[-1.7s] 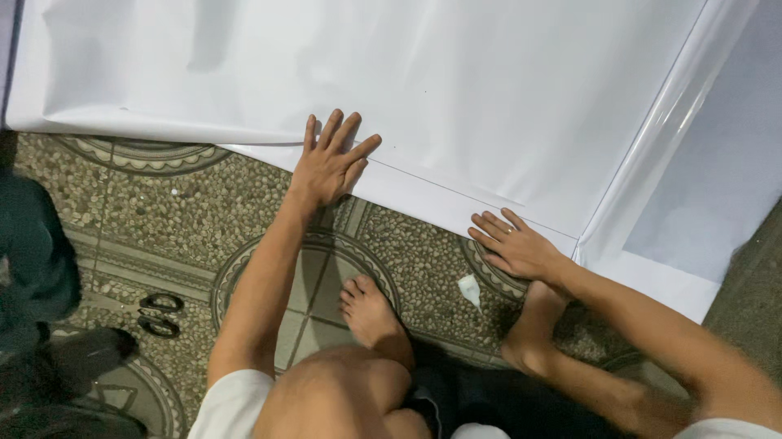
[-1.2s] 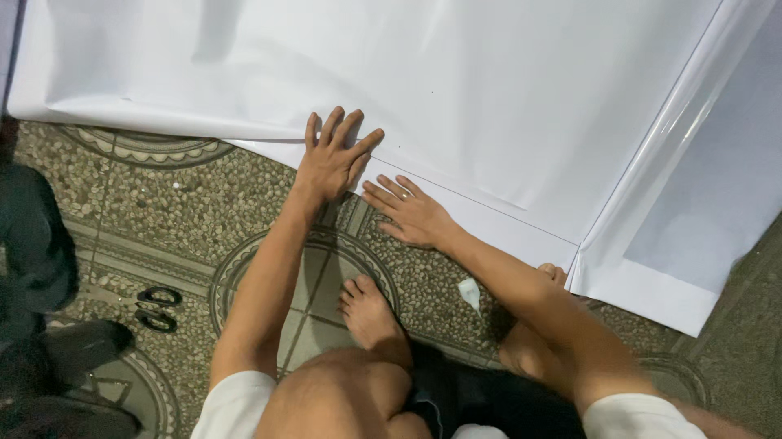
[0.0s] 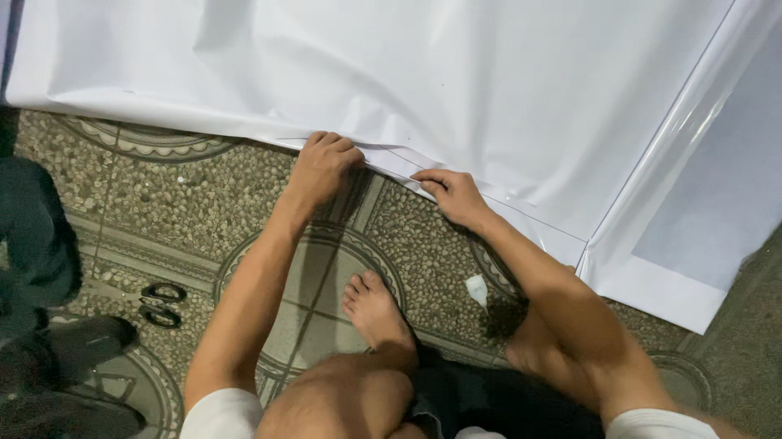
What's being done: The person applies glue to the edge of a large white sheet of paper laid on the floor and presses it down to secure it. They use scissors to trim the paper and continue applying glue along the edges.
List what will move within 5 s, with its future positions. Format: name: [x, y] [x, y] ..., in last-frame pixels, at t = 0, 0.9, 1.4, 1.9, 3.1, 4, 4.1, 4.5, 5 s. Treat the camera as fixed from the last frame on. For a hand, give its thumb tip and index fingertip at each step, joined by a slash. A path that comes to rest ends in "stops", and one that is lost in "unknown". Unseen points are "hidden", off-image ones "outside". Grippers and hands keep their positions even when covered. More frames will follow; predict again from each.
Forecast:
small white glue bottle: [477, 288] [477, 288] [477, 288] [477, 288] [477, 288] [477, 288] [477, 288] [477, 286] [433, 173]
large white sheet: [409, 95] [414, 95] [416, 96] [411, 96] [424, 85] stops
left hand: [364, 159]/[356, 163] [374, 144]/[354, 139] [369, 138]/[351, 135] [362, 147]/[358, 138] [358, 154]/[364, 141] [358, 147]/[364, 136] [357, 143]/[363, 134] [352, 138]/[363, 132] [354, 130]/[354, 129]
right hand: [422, 181]/[414, 174] [466, 239]/[456, 211] [397, 228]/[381, 198] [364, 216]/[349, 184] [470, 263]/[457, 228] [488, 281]/[452, 274] [505, 287]/[464, 289] [482, 298]/[470, 300] [422, 182]/[419, 158]

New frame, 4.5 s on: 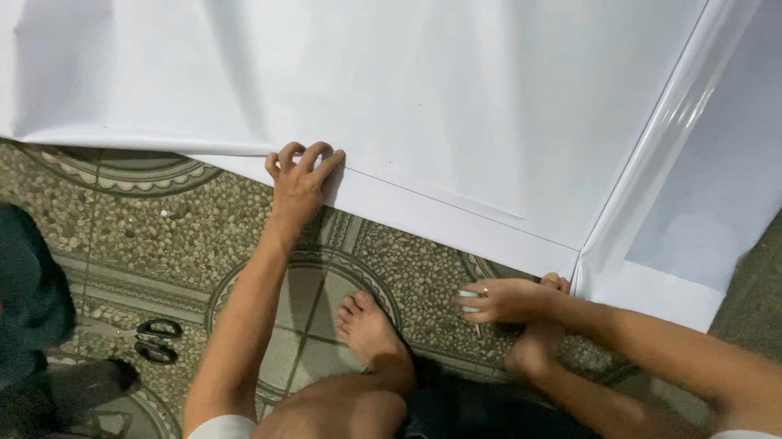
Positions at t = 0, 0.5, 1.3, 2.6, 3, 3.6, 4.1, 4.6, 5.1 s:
small white glue bottle: [469, 301] [415, 195] [379, 163] [374, 171] [408, 180] [487, 212] [551, 218] [562, 216] [472, 274]
right hand: [475, 312]/[464, 316] [405, 203]/[400, 179] [380, 171]/[376, 151] [374, 176]/[370, 161] [411, 191]/[405, 174] [496, 223]/[486, 206] [549, 225]/[542, 210] [554, 219]/[548, 208] [472, 278]/[460, 266]

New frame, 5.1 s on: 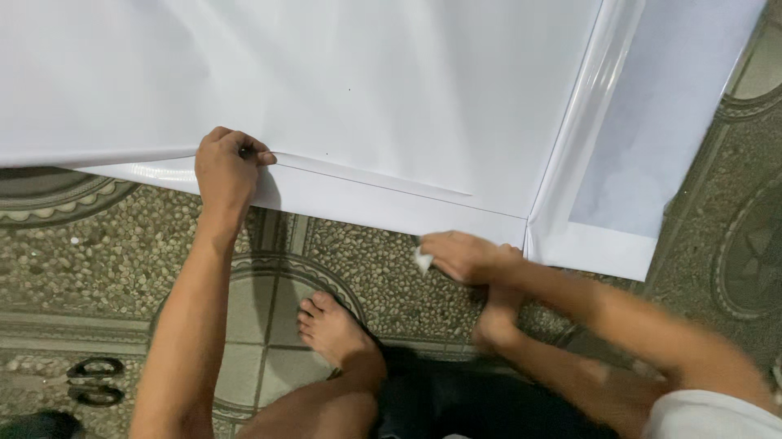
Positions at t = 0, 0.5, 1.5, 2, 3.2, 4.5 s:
small white glue bottle: [424, 259] [373, 260] [373, 260] [373, 260] [373, 260] [368, 257]
left hand: [265, 151]/[262, 153] [261, 152]/[259, 153] [255, 149]/[249, 149] [260, 147]/[239, 137] [270, 149]/[241, 136] [373, 209]/[380, 193]
right hand: [429, 261]/[416, 251] [430, 254]/[412, 236] [342, 237]/[319, 196] [280, 220]/[260, 174] [419, 237]/[412, 191] [373, 270]/[368, 249]

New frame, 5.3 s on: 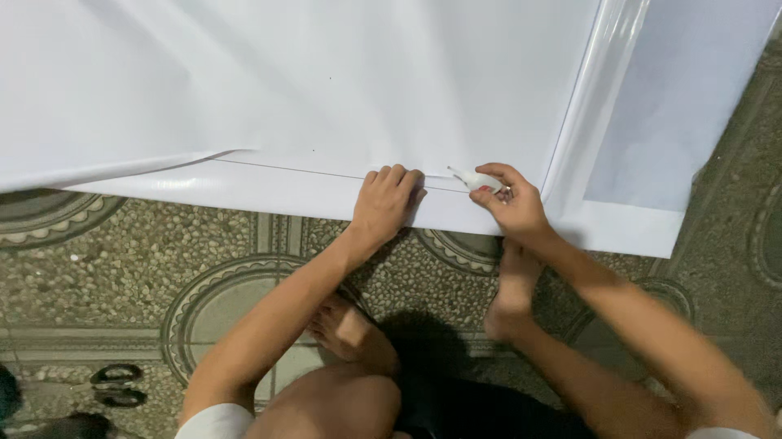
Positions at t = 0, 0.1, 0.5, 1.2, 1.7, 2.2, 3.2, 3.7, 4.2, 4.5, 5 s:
small white glue bottle: [481, 183] [474, 177] [455, 180] [460, 180] [470, 164] [448, 176] [305, 289] [298, 283] stops
large white sheet: [318, 83] [318, 83] [318, 83] [318, 83] [318, 83] [318, 83] [318, 83] [259, 39] [224, 35] [220, 37] [224, 32]
left hand: [422, 190]/[417, 175] [421, 190]/[418, 176] [420, 189]/[417, 179] [417, 191]/[416, 182] [423, 202]/[422, 174] [412, 208]/[405, 175] [197, 207]/[169, 174] [32, 194]/outside outside outside outside
right hand: [472, 195]/[482, 168] [472, 186]/[478, 164] [454, 185]/[451, 169] [459, 184]/[458, 168] [466, 169]/[476, 154] [445, 180]/[448, 166] [314, 286]/[293, 284] [277, 214]/[262, 187] [183, 171]/[172, 163] [187, 189]/[188, 164] [176, 162]/[212, 174]

